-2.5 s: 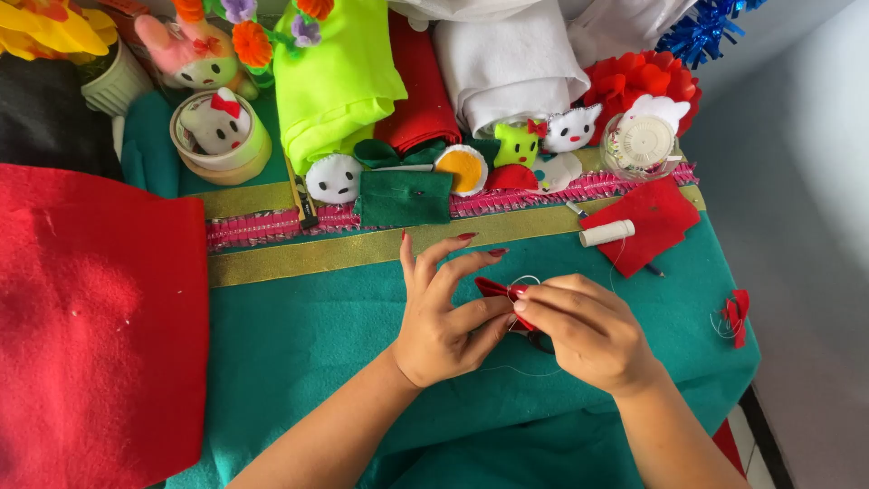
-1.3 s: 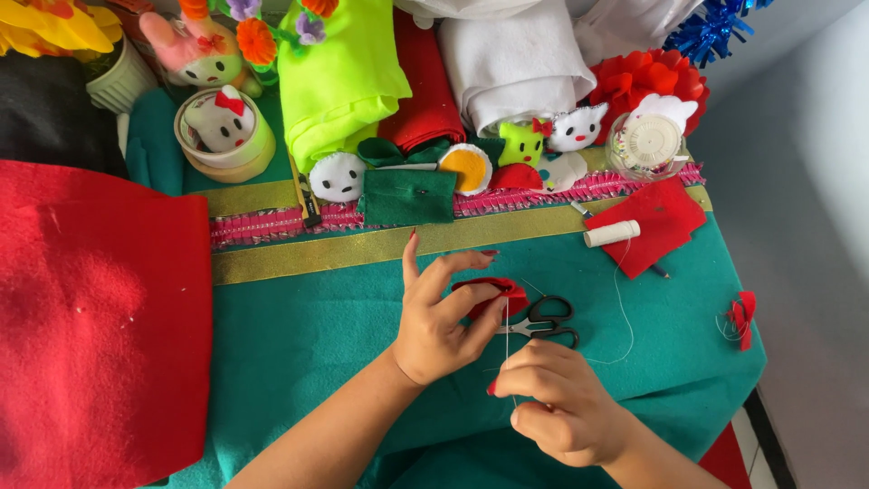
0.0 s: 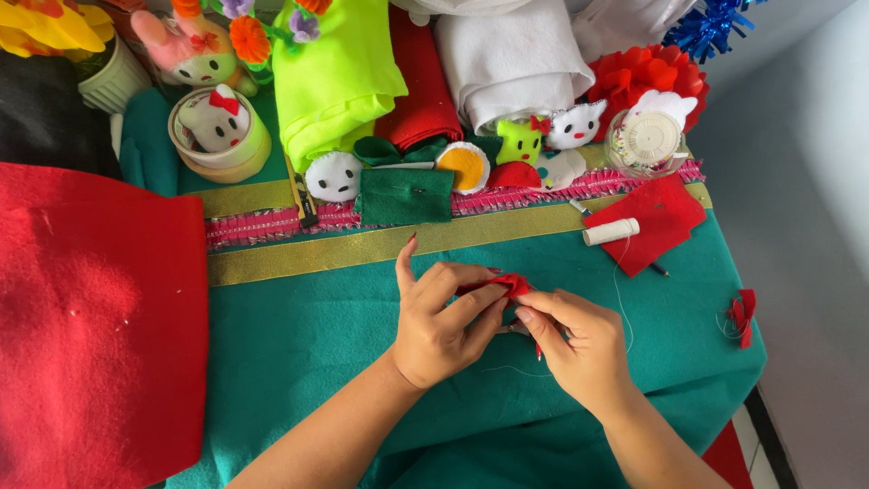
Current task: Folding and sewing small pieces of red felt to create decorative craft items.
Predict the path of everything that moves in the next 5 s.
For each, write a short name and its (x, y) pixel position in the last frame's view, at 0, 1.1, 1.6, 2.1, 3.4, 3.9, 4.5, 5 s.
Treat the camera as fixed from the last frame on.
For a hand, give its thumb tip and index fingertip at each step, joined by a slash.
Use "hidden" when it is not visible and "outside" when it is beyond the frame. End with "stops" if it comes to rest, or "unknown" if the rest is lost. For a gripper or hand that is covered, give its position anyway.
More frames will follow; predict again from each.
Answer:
folded red felt piece: (505, 287) (506, 284) (506, 284) (512, 290) (500, 303) (506, 307) stops
sewing needle with white thread: (517, 299) (516, 298) (518, 299) (518, 303) (577, 269) (586, 250) (532, 285) (528, 285)
left hand: (502, 294)/(503, 294) (501, 295)/(501, 297) (505, 301)/(505, 299) (506, 301)/(503, 301) (510, 300)/(509, 308) stops
right hand: (521, 316)/(515, 297) (520, 315)/(512, 298) (518, 310)/(516, 306) (511, 310)/(521, 318) (570, 266)/(560, 281) (599, 254)/(591, 247) (550, 282)/(524, 291) (539, 294)/(522, 298)

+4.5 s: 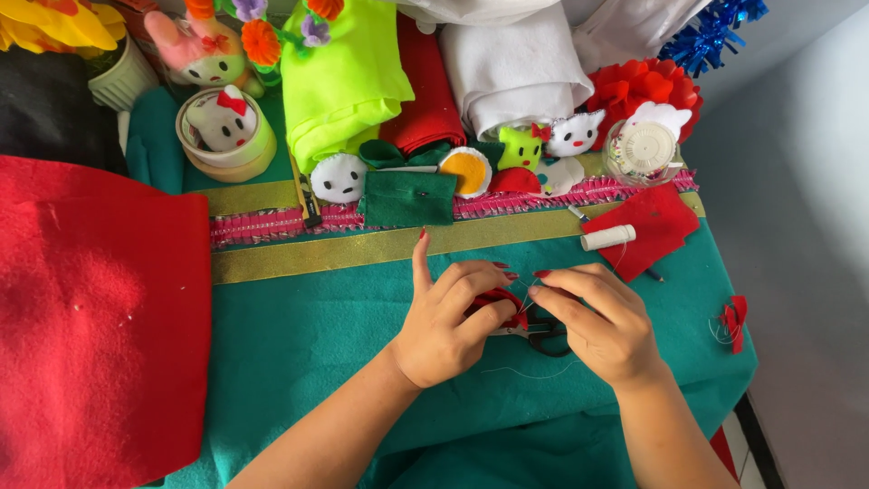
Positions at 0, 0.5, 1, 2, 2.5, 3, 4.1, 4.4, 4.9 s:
folded red felt piece: (504, 308) (506, 308) (506, 311) (498, 304) (496, 297) (484, 329) (492, 279) (487, 295) (489, 285)
sewing needle with white thread: (532, 287) (529, 287) (518, 289) (517, 324) (521, 370) (569, 322) (540, 293) (529, 293) hidden
left hand: (508, 303)/(510, 312) (511, 305)/(512, 312) (512, 310)/(510, 313) (500, 294)/(495, 298) (493, 286)/(488, 290) (487, 290)/(491, 290) (473, 270)/(453, 268) (488, 280)/(456, 263) (475, 277)/(439, 273)
right hand: (551, 283)/(525, 292) (539, 295)/(523, 299) (533, 301)/(514, 301) (525, 343)/(515, 341) (526, 390)/(524, 386) (593, 326)/(592, 319) (529, 320)/(537, 267) (528, 290)/(531, 288) (517, 309)/(527, 291)

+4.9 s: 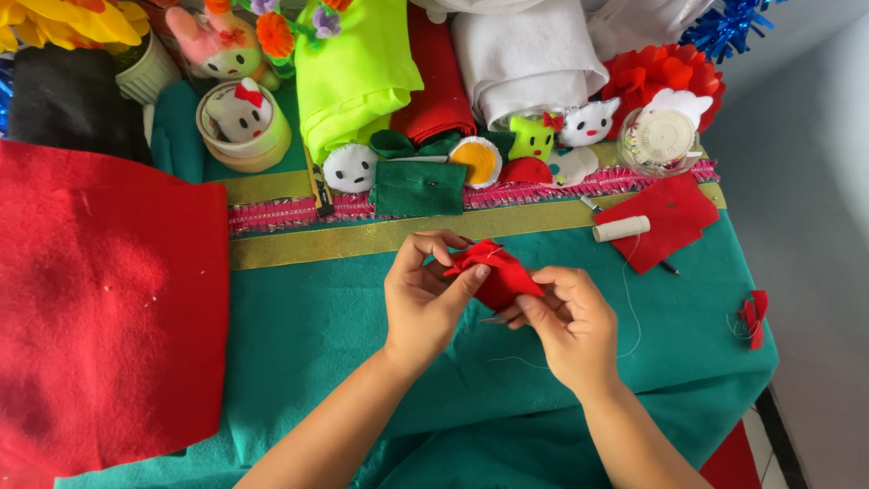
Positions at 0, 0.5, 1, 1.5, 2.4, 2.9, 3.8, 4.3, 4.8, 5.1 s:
folded red felt piece: (496, 274) (492, 282) (483, 289) (484, 285) (490, 282) (476, 286) (496, 280) (494, 287) (490, 275) (491, 277)
sewing needle with white thread: hidden hidden hidden hidden (528, 294) (477, 299) hidden hidden (466, 260) (466, 260)
left hand: (482, 266)/(446, 261) (466, 297)/(447, 284) (464, 304)/(435, 290) (470, 301)/(459, 250) (478, 302)/(485, 263) (469, 310)/(482, 269) (475, 304)/(482, 271) (485, 303)/(484, 265) (476, 289)/(478, 267) (492, 316)/(484, 276)
right hand: (524, 298)/(535, 281) (521, 291)/(518, 298) (512, 296)/(508, 297) (506, 301)/(499, 296) (539, 293)/(533, 295) (484, 297)/(490, 300) (576, 272)/(570, 250) (516, 298)/(536, 279) (516, 295)/(519, 298) (510, 292)/(520, 289)

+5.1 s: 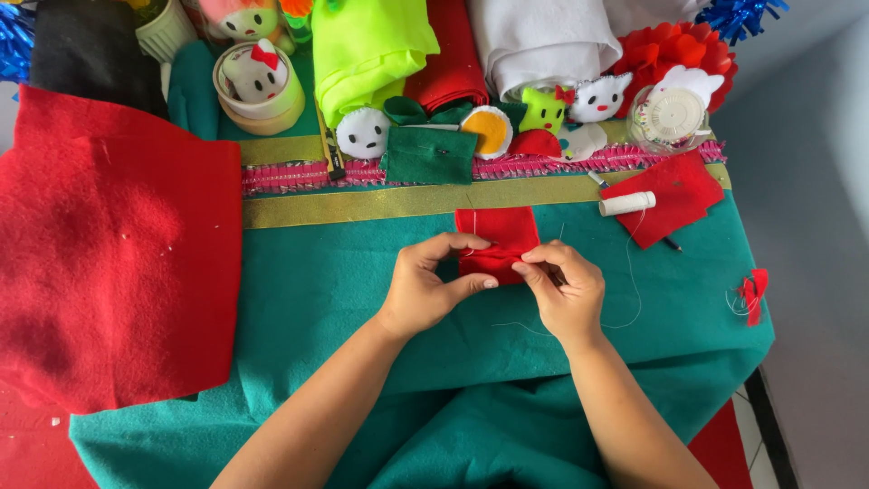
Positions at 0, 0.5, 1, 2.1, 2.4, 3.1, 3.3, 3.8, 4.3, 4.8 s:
folded red felt piece: (497, 244) (495, 237) (497, 233) (495, 231) (487, 240) (485, 244) (481, 250) (488, 278) (472, 308) (455, 322)
left hand: (497, 281)/(490, 241) (471, 265)/(479, 225) (466, 269)/(457, 192) (456, 253)/(438, 196) (456, 244)/(434, 198) (465, 256)/(455, 204) (463, 261)/(460, 207) (474, 283)/(463, 230) (465, 262)/(457, 249) (487, 388)/(427, 349)
right hand: (515, 260)/(525, 258) (524, 260)/(551, 243) (529, 259)/(535, 233) (507, 262)/(521, 232) (522, 251)/(521, 245) (515, 254)/(524, 254) (498, 276)/(507, 272) (525, 277)/(519, 284) (494, 331)/(495, 303) (511, 268)/(504, 262)

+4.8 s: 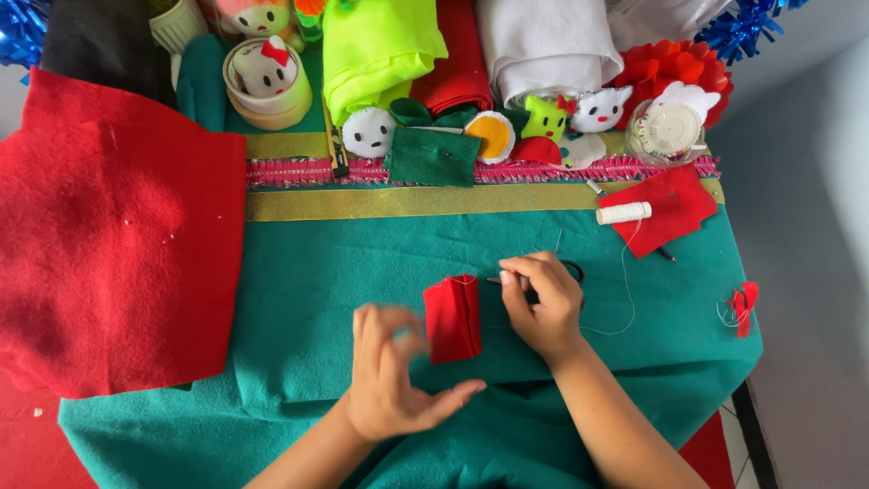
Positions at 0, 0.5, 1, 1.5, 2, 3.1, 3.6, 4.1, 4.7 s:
folded red felt piece: (452, 319) (444, 307) (434, 298) (438, 278) (439, 283) (477, 311) (492, 361) (450, 278) (509, 257)
sewing needle with white thread: hidden hidden hidden hidden (484, 294) (577, 236) (553, 302) hidden hidden
left hand: (482, 386)/(424, 344) (461, 388)/(434, 329) (442, 329)/(403, 246) (440, 292)/(448, 274) (456, 283)/(435, 276) (493, 323)/(467, 301) (493, 339)/(491, 324) (379, 258)/(453, 234) (498, 337)/(421, 230)
right hand: (508, 271)/(501, 264) (483, 289)/(481, 293) (468, 299)/(466, 275) (482, 311)/(487, 267) (488, 306)/(487, 303) (572, 262)/(586, 269) (600, 328)/(559, 329) (575, 312)/(541, 303) (531, 325)/(500, 323)

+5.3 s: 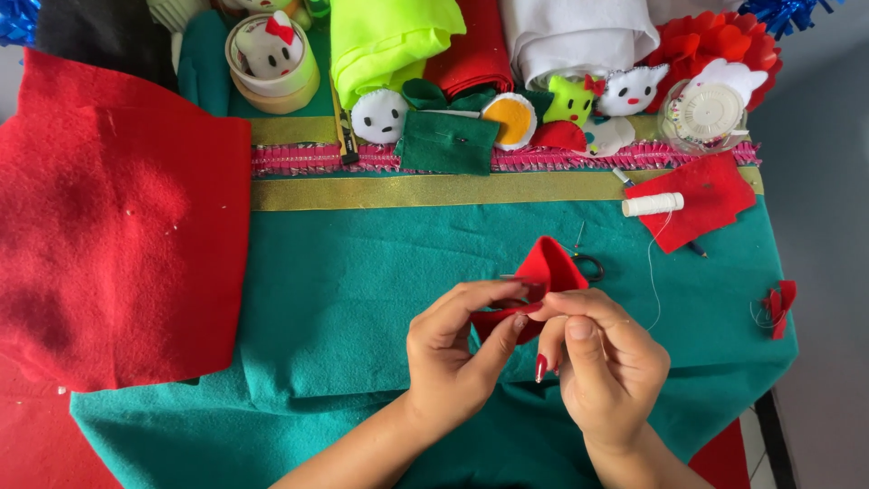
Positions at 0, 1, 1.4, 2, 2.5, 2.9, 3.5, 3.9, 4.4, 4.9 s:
folded red felt piece: (534, 288) (501, 273) (501, 274) (500, 269) stops
sewing needle with white thread: (532, 311) (506, 309) (502, 303) (503, 302) (515, 303) (505, 297) stops
left hand: (523, 317)/(519, 288) (487, 295)/(485, 287) (492, 299)/(491, 292) (502, 305)/(494, 294) (499, 302)/(492, 295) (499, 298)/(495, 292) stops
right hand: (577, 322)/(552, 297) (513, 322)/(518, 312) (512, 313)/(507, 301) (512, 313)/(509, 299) (523, 311)/(523, 305) (511, 296)/(507, 292) (509, 288)/(505, 291) (509, 292)/(520, 284) (517, 302)/(507, 299) (518, 300)/(505, 303)

